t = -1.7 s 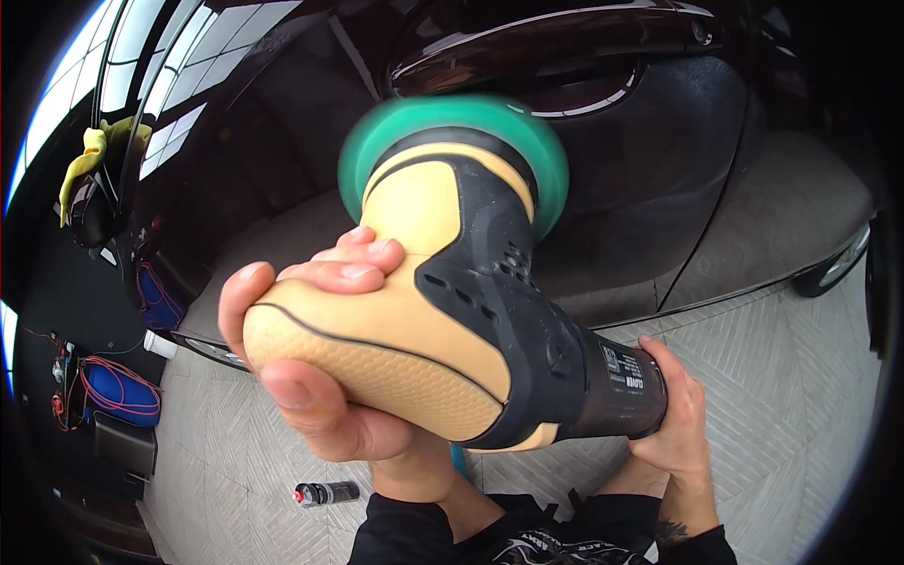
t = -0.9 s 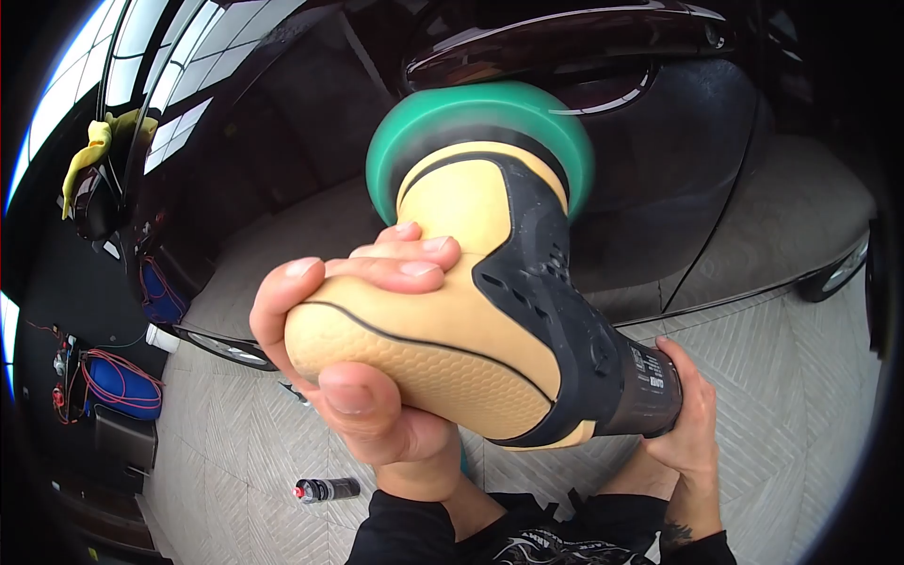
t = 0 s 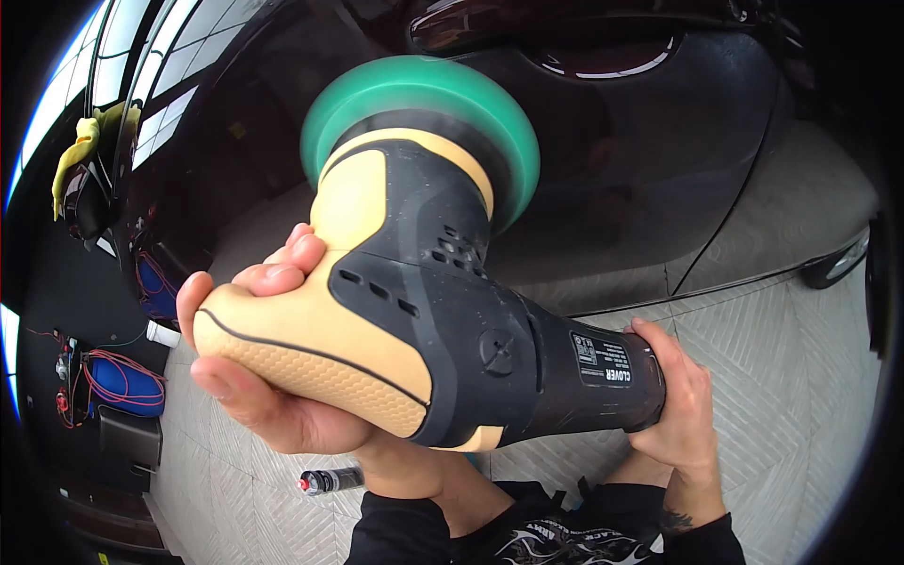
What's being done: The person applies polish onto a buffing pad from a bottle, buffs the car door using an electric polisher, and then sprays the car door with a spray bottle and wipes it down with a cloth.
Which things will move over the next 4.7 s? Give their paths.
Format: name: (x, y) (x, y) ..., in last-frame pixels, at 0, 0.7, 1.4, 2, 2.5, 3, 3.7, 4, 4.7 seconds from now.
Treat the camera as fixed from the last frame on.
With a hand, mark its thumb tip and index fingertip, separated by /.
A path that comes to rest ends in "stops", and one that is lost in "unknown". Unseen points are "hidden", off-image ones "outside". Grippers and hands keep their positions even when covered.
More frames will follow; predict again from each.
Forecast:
yellow and black electric polisher: (438, 290) (413, 290) (488, 324) (590, 296) (671, 272) (708, 244) (573, 298) (493, 302) (536, 328)
left hand: (182, 389)/(190, 263) (152, 360)/(163, 254) (301, 414)/(283, 323) (387, 427)/(371, 285) (714, 441)/(691, 237) (807, 344)/(808, 257) (578, 456)/(537, 262) (399, 451)/(386, 295) (527, 430)/(502, 351)
right hand: (629, 402)/(640, 320) (620, 397)/(628, 311) (647, 384)/(648, 315) (688, 377)/(701, 309) (707, 371)/(729, 307) (683, 382)/(709, 327) (604, 393)/(630, 333) (566, 396)/(589, 338) (594, 387)/(612, 342)

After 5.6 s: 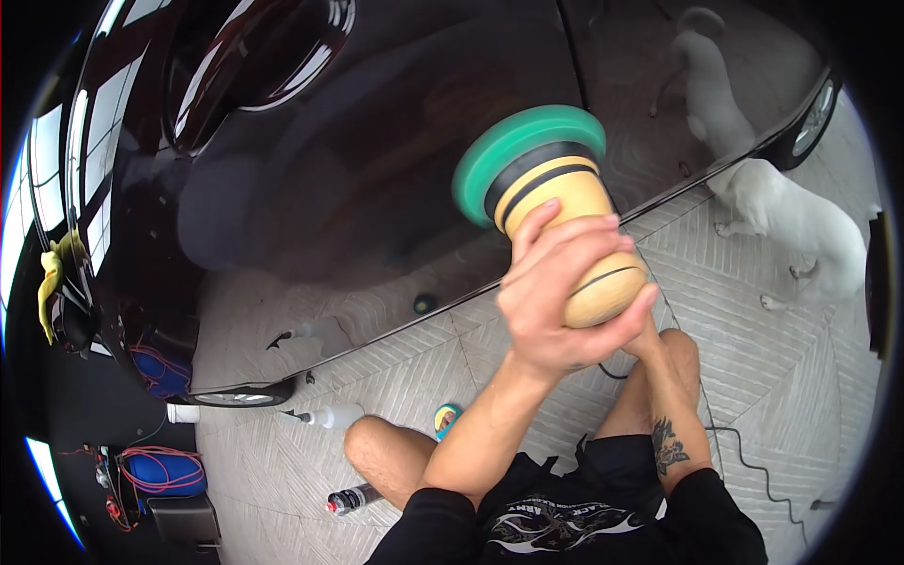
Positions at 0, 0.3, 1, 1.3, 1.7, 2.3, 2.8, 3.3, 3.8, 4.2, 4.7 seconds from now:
yellow and black electric polisher: (572, 226) (573, 237) (460, 305) (430, 319) (409, 329) (477, 270) (532, 218) (397, 294) (261, 339) (282, 312) (426, 221)
left hand: (641, 282)/(619, 235) (631, 290)/(612, 256) (473, 380)/(413, 328) (421, 402)/(372, 341) (368, 422)/(338, 351) (515, 358)/(443, 287) (620, 291)/(560, 214) (297, 418)/(274, 313) (141, 415)/(141, 347) (123, 392)/(131, 311) (187, 310)/(186, 175)
right hand: (596, 316)/(609, 270) (583, 320)/(595, 282) (523, 346)/(528, 300) (505, 353)/(510, 308) (498, 357)/(498, 312) (545, 341)/(551, 286) (585, 334)/(598, 273) (536, 351)/(531, 292) (463, 387)/(425, 319) (489, 379)/(459, 303) (565, 350)/(565, 266)

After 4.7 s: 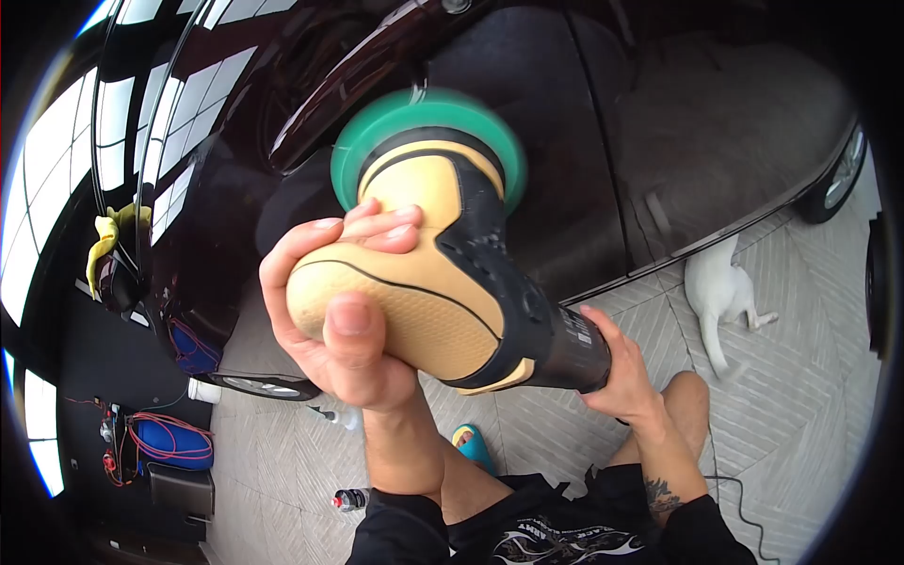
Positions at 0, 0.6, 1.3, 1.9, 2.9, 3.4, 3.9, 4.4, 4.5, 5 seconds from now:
yellow and black electric polisher: (473, 261) (601, 208) (577, 262) (544, 309) (457, 272) (502, 324) (496, 337) (459, 343) (440, 345) (339, 347)
left hand: (347, 300)/(319, 212) (659, 59)/(543, 7) (638, 301)/(616, 251) (568, 354)/(544, 326) (318, 317)/(361, 234) (421, 390)/(415, 345) (424, 399)/(423, 354) (376, 397)/(380, 360) (355, 398)/(362, 360) (260, 392)/(272, 368)
right hand: (576, 379)/(582, 307) (617, 366)/(648, 282) (597, 374)/(619, 318) (577, 377)/(592, 333) (558, 371)/(569, 310) (644, 344)/(624, 295) (631, 343)/(607, 301) (621, 348)/(581, 304) (612, 350)/(570, 303) (550, 351)/(484, 300)

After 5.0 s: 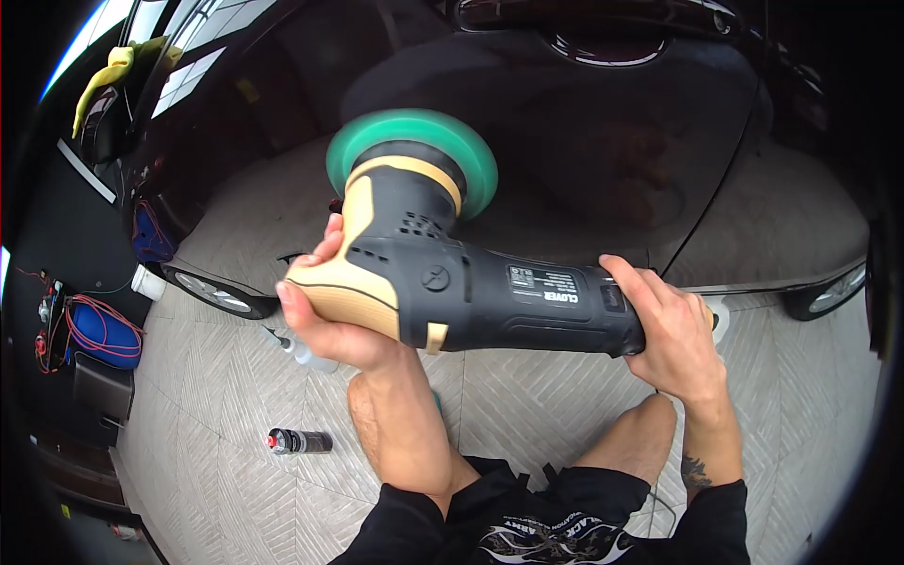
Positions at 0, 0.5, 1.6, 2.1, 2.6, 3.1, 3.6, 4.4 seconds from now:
yellow and black electric polisher: (431, 254) (430, 186) (504, 292) (546, 307) (573, 280) (612, 227) (669, 235) (655, 286)
left hand: (277, 289)/(316, 257) (205, 214)/(282, 152) (388, 326)/(414, 292) (454, 341)/(468, 303) (451, 322)/(488, 284) (383, 245)/(489, 182) (581, 259)/(608, 214) (644, 328)/(631, 291)
right hand: (630, 329)/(608, 257) (653, 310)/(640, 217) (669, 339)/(649, 280) (680, 343)/(663, 294) (716, 339)/(701, 277) (743, 326)/(741, 250) (742, 337)/(752, 274) (705, 346)/(714, 301)

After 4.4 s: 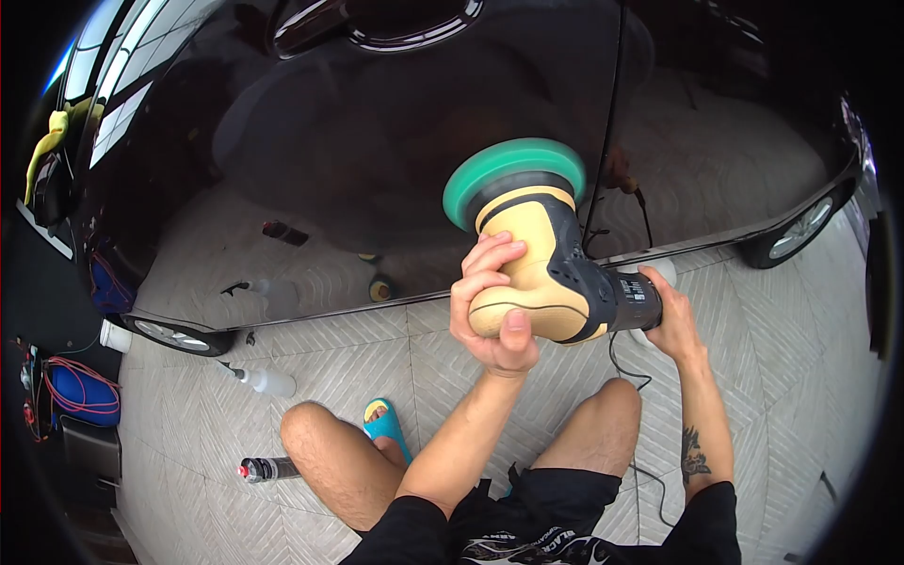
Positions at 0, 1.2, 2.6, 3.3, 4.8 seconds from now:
yellow and black electric polisher: (558, 261) (674, 150) (376, 399) (429, 408) (493, 417)
left hand: (516, 311)/(506, 271) (776, 86)/(713, 42) (331, 459)/(295, 417) unknown
right hand: (644, 315)/(643, 266) (681, 319)/(703, 244) (468, 482)/(414, 427) (455, 440)/(447, 406) (330, 394)/(332, 370)

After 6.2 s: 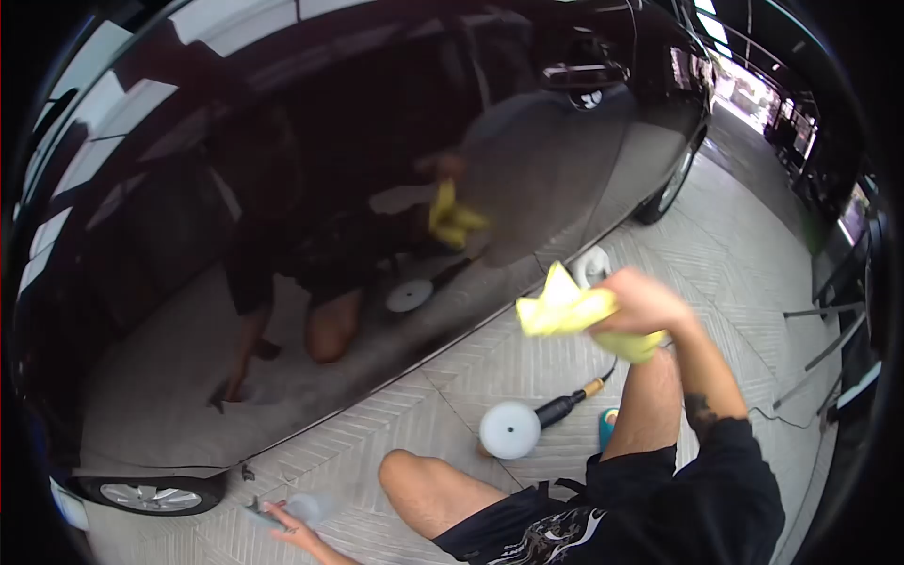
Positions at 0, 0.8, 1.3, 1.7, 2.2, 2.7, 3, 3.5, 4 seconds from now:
translucent spray bottle with grey trigger: (294, 510) (604, 324) (643, 294) (649, 279) (607, 308) (563, 344) (547, 364) (550, 381) (582, 357)
yellow microfiber cloth: (582, 311) (622, 292) (631, 299) (664, 244) (671, 210) (542, 48) (425, 198) (484, 267) (519, 236)
left hand: (266, 502)/(280, 505) (621, 285)/(617, 246) (644, 276)/(631, 242) (649, 250)/(641, 226) (602, 264)/(582, 244) (574, 313)/(544, 291) (555, 336)/(521, 318) (555, 348)/(530, 332) (591, 325)/(561, 308)
right hand: (593, 331)/(591, 312) (653, 270)/(644, 262) (678, 266)/(659, 259) (701, 225)/(683, 218) (700, 210)/(689, 197) (602, 99)/(616, 70) (476, 233)/(472, 234) (513, 283)/(492, 281) (556, 239)/(544, 235)

